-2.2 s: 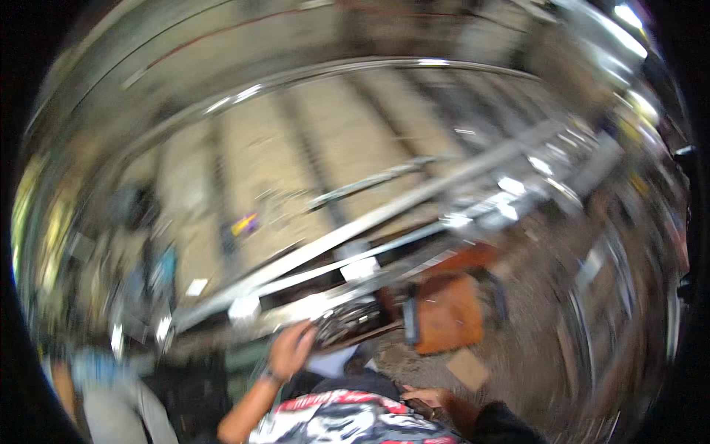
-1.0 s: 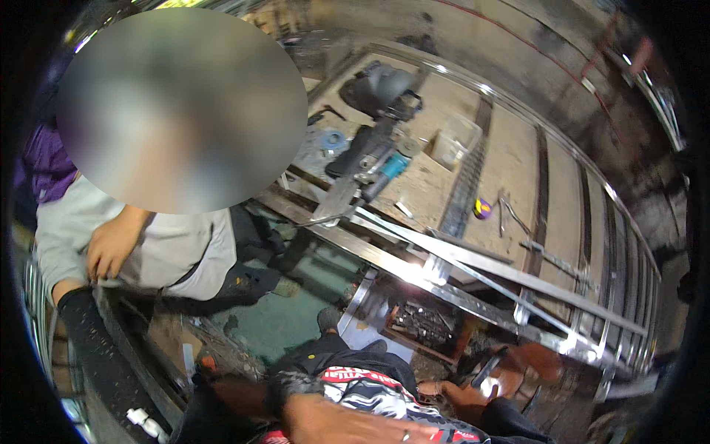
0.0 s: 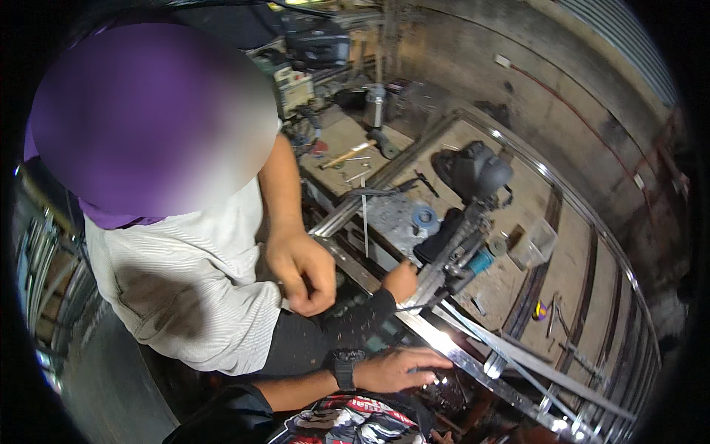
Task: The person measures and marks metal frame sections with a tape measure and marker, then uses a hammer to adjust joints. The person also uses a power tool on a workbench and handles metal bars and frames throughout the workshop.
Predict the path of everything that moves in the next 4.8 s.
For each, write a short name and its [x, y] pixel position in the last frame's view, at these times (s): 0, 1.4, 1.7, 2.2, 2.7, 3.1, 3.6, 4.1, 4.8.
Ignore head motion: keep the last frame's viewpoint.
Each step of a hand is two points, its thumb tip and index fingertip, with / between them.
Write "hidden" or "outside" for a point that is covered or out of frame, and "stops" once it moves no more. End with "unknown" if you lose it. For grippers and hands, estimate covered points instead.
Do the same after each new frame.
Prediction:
left hand: [435, 382]/[452, 366] [394, 392]/[402, 383] [406, 411]/[413, 401] [492, 404]/[494, 397] [535, 324]/[536, 321] [543, 329]/[542, 327] [569, 398]/[572, 393] outside unknown
right hand: [419, 418]/[415, 418] outside outside outside outside outside outside outside outside

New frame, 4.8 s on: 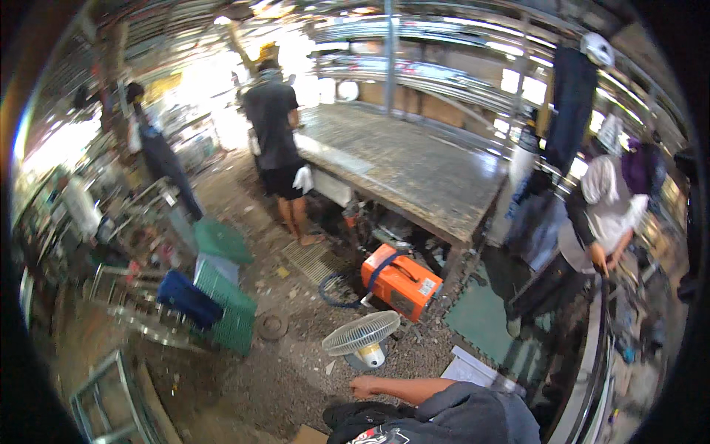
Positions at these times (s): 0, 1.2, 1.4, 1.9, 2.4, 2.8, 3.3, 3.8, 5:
small bent metal bracket: hidden hidden hidden hidden hidden hidden hidden [80, 336] [37, 318]
left hand: outside outside [125, 408]/[129, 411] unknown
right hand: [355, 396]/[355, 394] [152, 359]/[154, 358] [128, 339]/[132, 340] [98, 307]/[101, 309] [91, 304]/[94, 305] [89, 301]/[92, 302] [85, 284]/[88, 285] [55, 272]/[56, 277] unknown

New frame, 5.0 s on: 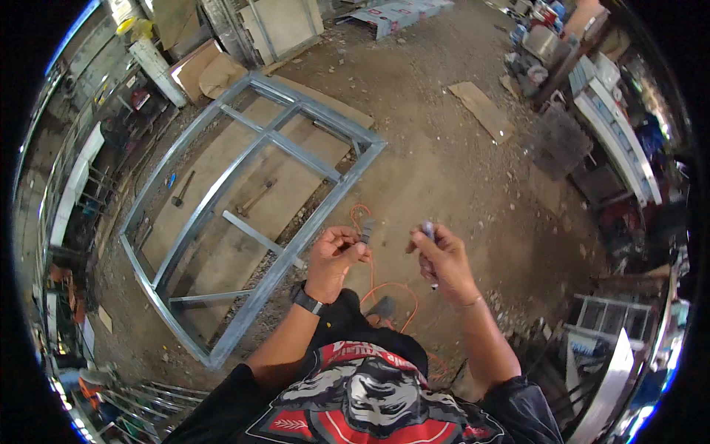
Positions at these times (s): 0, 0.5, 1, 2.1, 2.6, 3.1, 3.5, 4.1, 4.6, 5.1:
marker with blue cap: [430, 253] [408, 146] [387, 130] [357, 166] [354, 176] stops
small bent metal bracket: [365, 230] [392, 140] [375, 132] [350, 177] stops
left hand: [354, 250]/[346, 238] [380, 137]/[377, 136] [372, 134]/[370, 135] [349, 184]/[343, 185] [352, 185]/[348, 181] [351, 186]/[350, 185] [352, 184]/[350, 184] [357, 186]/[351, 183] [340, 182]/[332, 177] [351, 185]/[350, 183]
right hand: [421, 237]/[418, 239] [400, 137]/[396, 141] [378, 126]/[376, 131] [354, 170]/[353, 171] [357, 179]/[355, 179] stops

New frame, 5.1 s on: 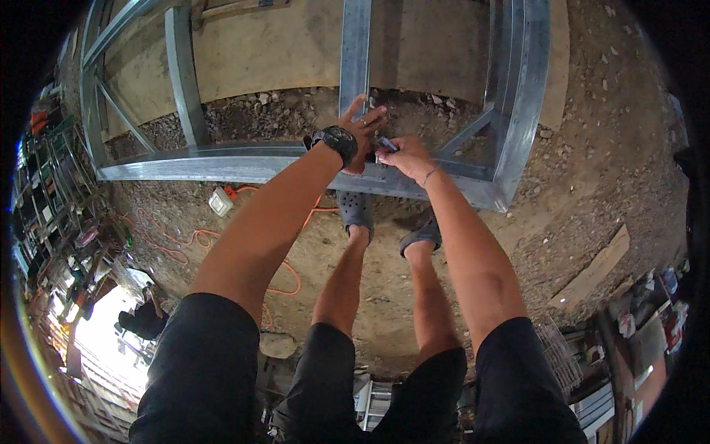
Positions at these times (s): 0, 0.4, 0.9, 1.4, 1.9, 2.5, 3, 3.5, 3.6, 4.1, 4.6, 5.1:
marker with blue cap: [387, 145] [395, 153] [392, 153] [393, 153] [390, 149] [383, 150] [395, 144] [467, 317] outside [183, 390] [141, 263] [50, 208]
small bent metal bracket: [373, 158] [376, 159] [375, 160] [373, 158] [371, 158] [365, 159] [361, 147] [307, 239] [143, 395] hidden hidden hidden
left hand: [357, 166]/[369, 152] [358, 171]/[357, 154] [359, 171]/[364, 151] [352, 160]/[369, 129] [374, 192]/[363, 158] [360, 146]/[315, 110] [344, 143]/[310, 110] [226, 250]/[255, 203] [111, 375]/[122, 328] [182, 428]/[182, 416] unknown
right hand: [378, 157]/[380, 156] [386, 159]/[391, 153] [383, 160]/[383, 156] [383, 160]/[383, 157] [380, 161]/[380, 158] [374, 161]/[374, 159] [376, 152]/[376, 153] [412, 244]/[374, 224] outside/[206, 428] [192, 400]/[200, 385] [143, 272]/[150, 265] [74, 219]/[77, 217]

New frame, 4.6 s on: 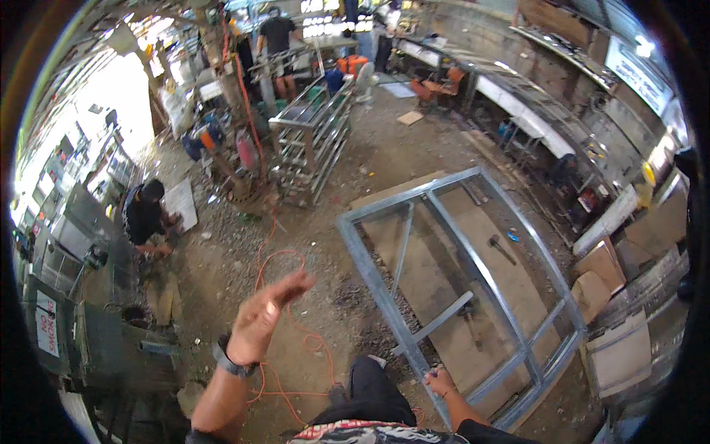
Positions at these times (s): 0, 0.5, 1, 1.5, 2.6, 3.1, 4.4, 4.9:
marker with blue cap: [433, 374] [418, 247] [397, 146] hidden [429, 71] [435, 60] [438, 49] [436, 46]
left hand: [275, 309]/[298, 275] [243, 22]/[288, 7] [312, 29]/[335, 19] [342, 6]/[360, 0] [402, 53]/[402, 53] [399, 63]/[398, 65] [389, 54]/[387, 56] [397, 46]/[396, 48]
right hand: [426, 375]/[429, 377] [403, 273]/[405, 279] [394, 144]/[397, 148] [414, 189]/[416, 192] [427, 70]/[428, 71] [433, 60]/[434, 61] [437, 49]/[438, 50] [434, 46]/[434, 47]

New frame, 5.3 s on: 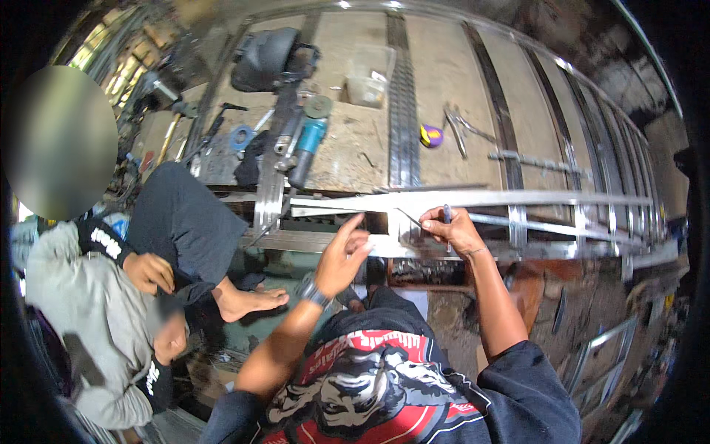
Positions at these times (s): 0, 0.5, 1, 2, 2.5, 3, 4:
marker with blue cap: [448, 220] [442, 243] [440, 235] [444, 232] [475, 233] [526, 369] outside
short flat metal strip: [409, 218] [428, 231] [425, 232] [422, 231] [438, 234] [517, 340] outside
left hand: [368, 246]/[362, 221] [416, 235]/[415, 227] [415, 232]/[415, 223] [412, 230]/[412, 224] [424, 232]/[423, 217] [513, 330]/[514, 320] outside
right hand: [422, 224]/[423, 222] [444, 246]/[441, 240] [435, 243]/[434, 240] [438, 243]/[434, 238] [455, 240]/[455, 235] [518, 356]/[523, 343] outside

